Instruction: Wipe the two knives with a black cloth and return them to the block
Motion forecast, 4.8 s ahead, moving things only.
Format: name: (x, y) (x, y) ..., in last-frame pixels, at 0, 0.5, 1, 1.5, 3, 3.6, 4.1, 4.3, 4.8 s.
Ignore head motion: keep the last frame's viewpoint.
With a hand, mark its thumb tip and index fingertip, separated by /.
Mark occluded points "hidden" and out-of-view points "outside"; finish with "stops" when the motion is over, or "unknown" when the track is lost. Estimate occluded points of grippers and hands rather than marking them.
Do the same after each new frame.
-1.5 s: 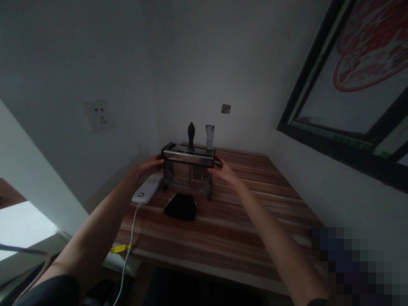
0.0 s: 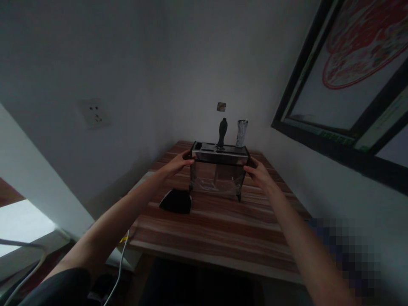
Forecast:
metal knife block rack: (218, 170) (229, 177) (229, 181) stops
black cloth with white lining: (176, 201) (176, 201) (176, 201) (176, 201) (178, 202) (176, 203) (191, 212) (207, 219) (221, 226)
black-handled honing steel: (221, 145) (233, 154) (234, 157) stops
left hand: (195, 162)/(198, 152) (205, 170)/(207, 156) (206, 173)/(207, 159) (204, 173)/(206, 159) (167, 197)/(165, 197) (166, 202)/(167, 199) (180, 213)/(179, 210) (196, 219)/(196, 215) (208, 223)/(209, 221)
right hand: (242, 168)/(243, 156) (255, 178)/(256, 165) (256, 182)/(255, 168) (255, 183)/(255, 168) (192, 208)/(193, 210) (187, 212)/(187, 209) (205, 221)/(205, 219) (221, 226)/(222, 225) (236, 235)/(236, 234)

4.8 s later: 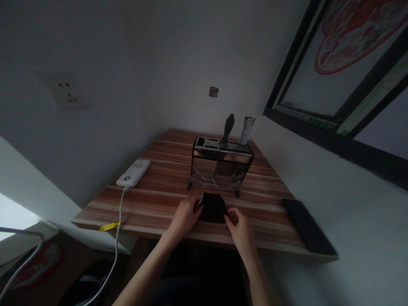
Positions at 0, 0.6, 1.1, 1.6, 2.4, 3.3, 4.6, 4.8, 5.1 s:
black-handled honing steel: (224, 142) (224, 142) (225, 143) (225, 144) (224, 142) (245, 95) (209, 222) (215, 209) (212, 200)
left hand: (201, 206)/(201, 204) (199, 205)/(200, 203) (199, 205)/(200, 203) (199, 205)/(200, 204) (200, 205)/(200, 203) (201, 206)/(201, 203) (198, 208)/(200, 200) (196, 209)/(197, 199) (191, 205)/(195, 193)
right hand: (227, 215)/(226, 215) (242, 157)/(234, 153) (217, 137)/(214, 145) (214, 136)/(220, 142) (220, 132)/(225, 137) (246, 71)/(252, 82) (209, 246)/(213, 258) (210, 237)/(213, 251) (211, 227)/(216, 242)

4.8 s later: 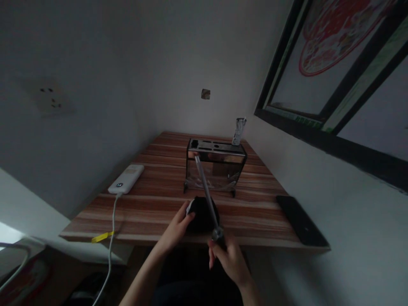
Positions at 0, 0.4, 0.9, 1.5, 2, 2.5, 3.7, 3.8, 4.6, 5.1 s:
black cloth with white lining: (202, 215) (201, 209) (204, 205) (204, 207) (210, 203) (212, 199) (207, 198) (208, 199) (204, 201) (205, 203)
black-handled honing steel: (212, 211) (209, 202) (204, 198) (205, 199) (204, 194) (207, 189) (202, 194) (203, 193) (198, 196) (199, 197)
left hand: (193, 213)/(193, 202) (187, 209)/(191, 196) (188, 207)/(193, 196) (195, 215)/(198, 200) (213, 218)/(205, 196) (212, 212)/(212, 198) (211, 210)/(208, 198) (209, 211)/(210, 200) (207, 209)/(203, 195) (194, 196)/(197, 191)
right hand: (207, 240)/(211, 254) (208, 229)/(214, 244) (205, 225)/(210, 238) (204, 225)/(206, 239) (205, 223)/(203, 234) (206, 222)/(205, 233) (205, 224)/(201, 225) (205, 223)/(203, 229) (201, 224)/(200, 226) (202, 223)/(200, 228)

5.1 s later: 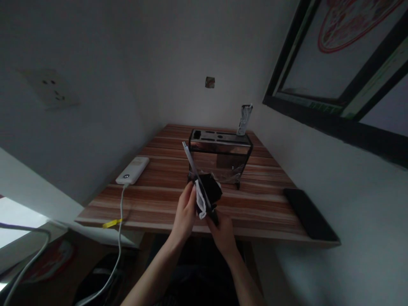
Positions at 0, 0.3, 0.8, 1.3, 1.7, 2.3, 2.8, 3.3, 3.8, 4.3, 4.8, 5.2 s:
black cloth with white lining: (207, 194) (206, 194) (209, 195) (210, 193) (209, 193) (203, 181) (190, 149) (189, 141) (199, 167) (214, 186) (213, 188) (211, 190)
black-handled honing steel: (202, 188) (199, 186) (203, 185) (204, 184) (203, 186) (205, 187) (204, 185) (202, 178) (204, 183) (211, 178) (207, 177) (205, 180)
left hand: (197, 187)/(200, 182) (205, 187)/(202, 185) (213, 205)/(212, 193) (214, 205)/(209, 191) (214, 200)/(209, 191) (209, 187)/(205, 180) (196, 151)/(191, 147) (195, 140)/(192, 140) (204, 168)/(199, 166) (217, 193)/(212, 185) (217, 197)/(212, 187) (215, 198)/(211, 189)
right hand: (204, 213)/(203, 218) (203, 213)/(202, 215) (205, 214)/(203, 218) (206, 214)/(204, 218) (206, 213)/(203, 213) (205, 214)/(203, 213) (205, 212)/(202, 210) (203, 207)/(201, 209) (203, 207)/(202, 206) (208, 206)/(206, 211) stops

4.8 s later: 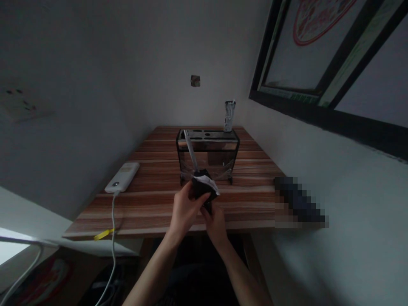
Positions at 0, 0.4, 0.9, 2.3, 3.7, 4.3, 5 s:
black cloth with white lining: (204, 186) (202, 188) (201, 188) (180, 136) (208, 178) (207, 188) (201, 190)
black-handled honing steel: (198, 176) (196, 179) (197, 179) (197, 178) (207, 177) (201, 176) (195, 181)
left hand: (208, 194)/(203, 185) (206, 195)/(202, 187) (206, 193)/(201, 187) (186, 136)/(183, 134) (212, 183)/(210, 180) (208, 197)/(205, 187) (204, 196)/(201, 188)

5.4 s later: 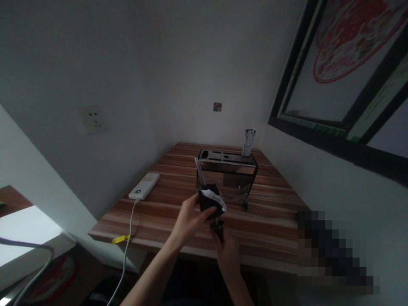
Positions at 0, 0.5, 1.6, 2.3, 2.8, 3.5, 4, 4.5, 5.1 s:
black cloth with white lining: (212, 201) (197, 165) (197, 160) (215, 194) (220, 211) (217, 211) (214, 200) (207, 172) (202, 152)
left hand: (216, 208)/(213, 200) (201, 170)/(198, 168) (203, 165)/(202, 161) (220, 199)/(217, 193) (222, 218)/(220, 210) (221, 217)/(217, 209) (218, 205)/(214, 200) (212, 177)/(208, 170) (208, 155)/(205, 153)

